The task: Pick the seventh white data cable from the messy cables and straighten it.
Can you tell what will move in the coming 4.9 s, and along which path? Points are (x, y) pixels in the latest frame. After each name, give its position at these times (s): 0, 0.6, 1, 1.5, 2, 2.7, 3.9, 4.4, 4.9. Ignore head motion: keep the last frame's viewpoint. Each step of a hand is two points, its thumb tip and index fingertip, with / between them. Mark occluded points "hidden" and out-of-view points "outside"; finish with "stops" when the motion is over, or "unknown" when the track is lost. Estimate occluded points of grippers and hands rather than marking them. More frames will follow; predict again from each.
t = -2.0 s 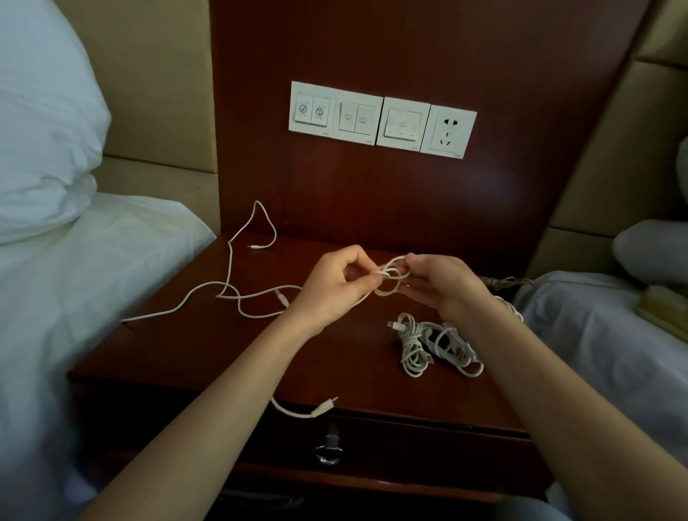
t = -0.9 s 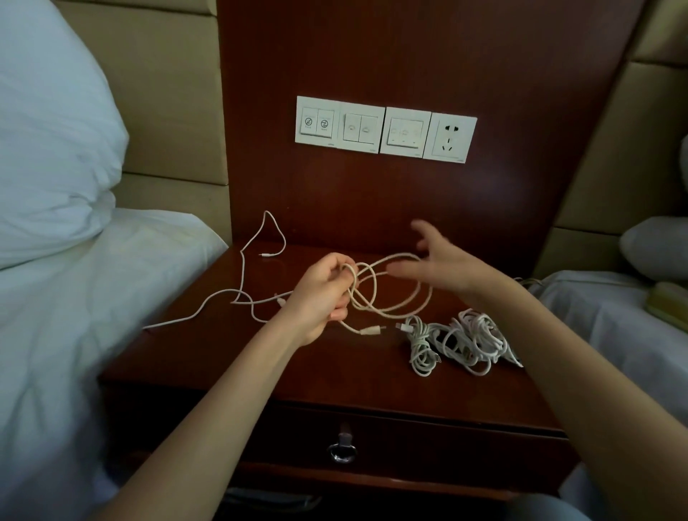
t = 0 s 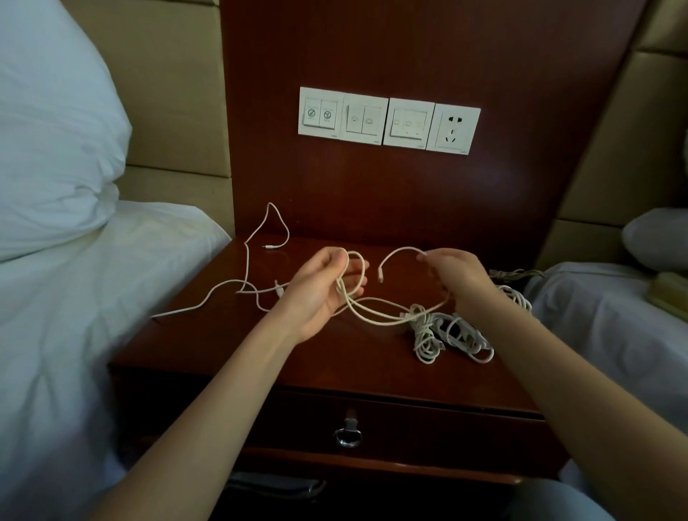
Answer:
white data cable: (365, 301) (365, 266) (371, 258) (366, 229) (380, 215) (392, 227) (365, 213) (376, 202) (369, 207)
left hand: (346, 253)/(354, 259) (348, 247)/(348, 252) (358, 251)/(338, 269) (319, 208)/(326, 212) (302, 210)/(296, 221) (396, 246)/(398, 246) (288, 237)/(301, 237) (373, 168)/(396, 188) (356, 191)/(357, 191)
right hand: (424, 256)/(415, 256) (375, 248)/(367, 251) (392, 233)/(380, 238) (392, 214)/(385, 222) (412, 200)/(407, 210) (403, 212)/(395, 217) (407, 210)/(397, 227) (393, 202)/(385, 210) (402, 209)/(391, 189)

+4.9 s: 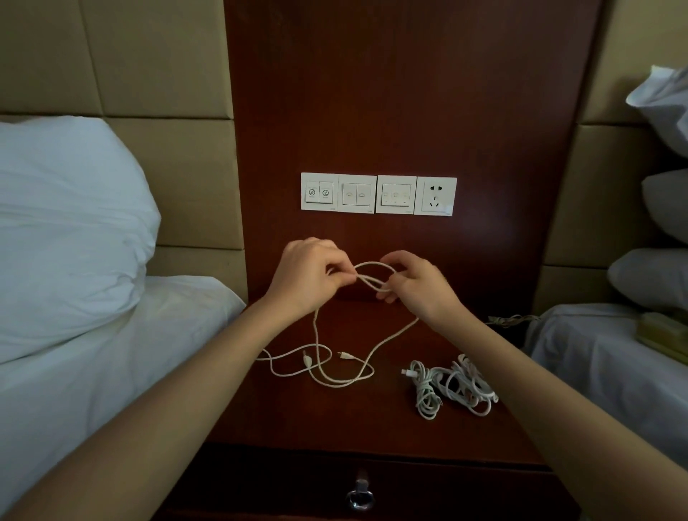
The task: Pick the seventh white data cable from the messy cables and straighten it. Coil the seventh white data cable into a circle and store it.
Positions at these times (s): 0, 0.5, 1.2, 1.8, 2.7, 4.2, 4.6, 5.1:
white data cable: (363, 279) (346, 283) (349, 293) (319, 351) (357, 373) (385, 365) (364, 379) (346, 362)
left hand: (351, 267)/(352, 268) (304, 225)/(315, 254) (221, 270)/(245, 280) (330, 286)/(324, 309) (346, 401)/(351, 406) (403, 320)/(402, 288) (400, 308)/(398, 303) (392, 326)/(397, 330)
right hand: (391, 278)/(381, 261) (387, 282)/(377, 293) (414, 283)/(403, 287) (364, 280)/(353, 289) (392, 271)/(383, 279) (393, 293)/(371, 292) (408, 288)/(389, 285) (426, 284)/(414, 284)

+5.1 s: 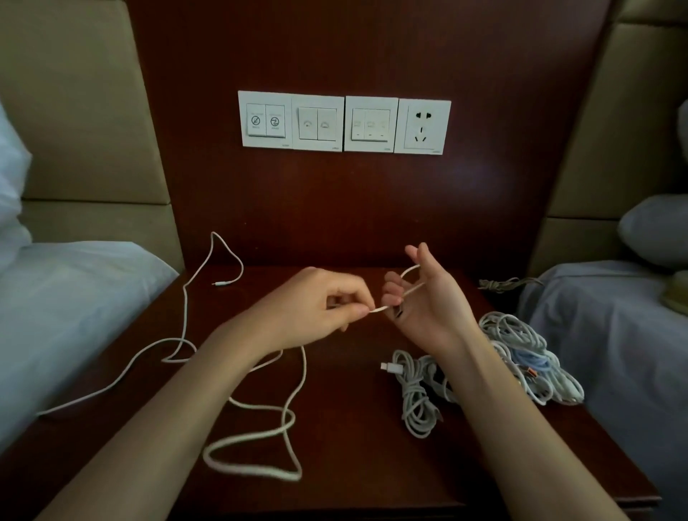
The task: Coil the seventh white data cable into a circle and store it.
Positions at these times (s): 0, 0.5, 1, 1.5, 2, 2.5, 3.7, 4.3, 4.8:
white data cable: (303, 360) (297, 354) (296, 357) (342, 320) (382, 294) (405, 289) (370, 324) (370, 330) (355, 315)
left hand: (368, 307)/(376, 313) (381, 321)/(358, 311) (371, 308)/(360, 292) (353, 269)/(342, 279) (375, 263)/(403, 241) (400, 305)/(418, 258) (397, 323)/(342, 284) (378, 294)/(360, 305) (348, 266)/(352, 286)
right hand: (414, 245)/(397, 245) (399, 245)/(366, 269) (361, 255)/(319, 313) (341, 271)/(316, 312) (403, 241)/(354, 234) (425, 245)/(409, 245) (344, 279)/(321, 307) (361, 261)/(316, 307) (333, 296)/(312, 321)

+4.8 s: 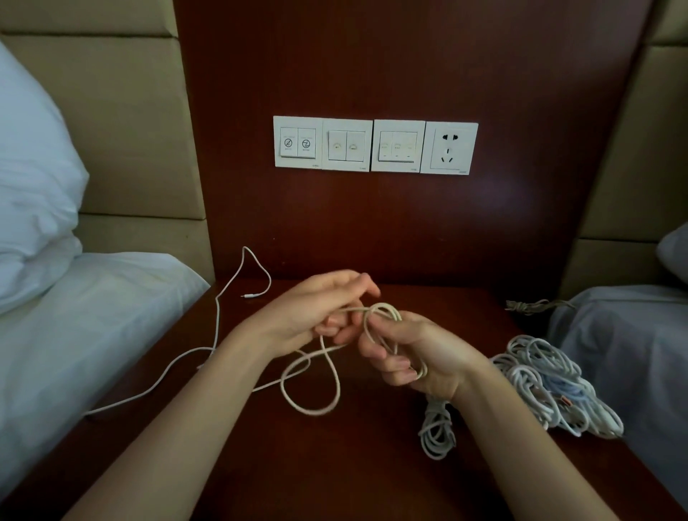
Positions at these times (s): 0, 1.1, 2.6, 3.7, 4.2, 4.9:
white data cable: (382, 333) (429, 305) (417, 348) (396, 350) (402, 358) (392, 353)
left hand: (376, 285)/(378, 303) (397, 321)/(397, 315) (447, 341)/(411, 337) (400, 307)/(385, 319) (398, 323)/(387, 321) (393, 315)/(372, 327)
right hand: (361, 313)/(339, 336) (471, 263)/(436, 254) (409, 286)/(405, 297) (367, 330)/(344, 307) (367, 301)/(348, 319) (353, 333)/(340, 331)

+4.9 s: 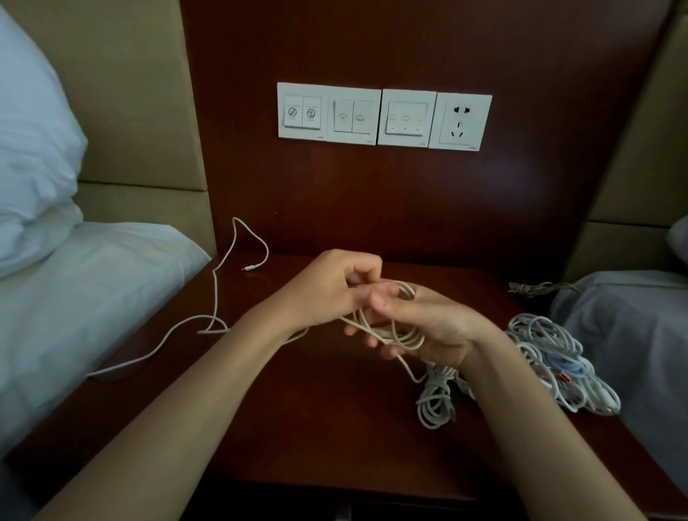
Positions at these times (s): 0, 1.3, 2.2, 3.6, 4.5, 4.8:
white data cable: (393, 324) (451, 268) (424, 287) (402, 319) (397, 324) (393, 302)
left hand: (396, 288)/(374, 299) (413, 286)/(412, 316) (407, 294)/(417, 299) (413, 290)/(379, 306) (399, 279)/(382, 283) (366, 263)/(378, 267)
right hand: (355, 302)/(342, 302) (467, 243)/(447, 225) (443, 246)/(401, 261) (381, 281)/(356, 304) (382, 262)/(342, 276) (386, 264)/(343, 288)

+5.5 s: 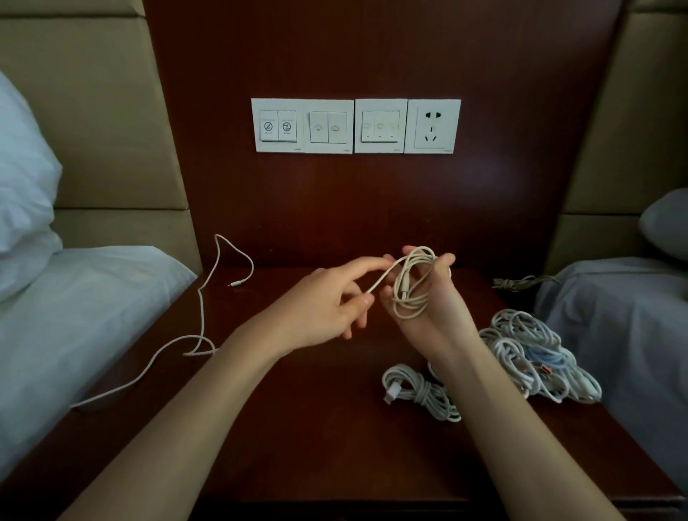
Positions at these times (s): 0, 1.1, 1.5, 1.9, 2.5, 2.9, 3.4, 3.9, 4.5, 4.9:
white data cable: (411, 281) (428, 297) (414, 308) (379, 317) (374, 322) (359, 300) (353, 291) (360, 288) (350, 292) (356, 286)
left hand: (373, 294)/(401, 255) (401, 322)/(374, 340) (399, 320)/(390, 327) (397, 317)/(392, 282) (394, 309)/(390, 304) (363, 278)/(347, 296) (356, 267)/(339, 291) (354, 260)/(358, 274) (340, 263)/(338, 284) (338, 254)/(347, 282)
right hand: (443, 250)/(399, 250) (440, 261)/(427, 265) (412, 263)/(389, 280) (375, 266)/(341, 303) (362, 265)/(330, 305) (378, 265)/(350, 303) (355, 271)/(327, 291) (369, 263)/(352, 293) (352, 284)/(352, 286) (361, 271)/(347, 283)

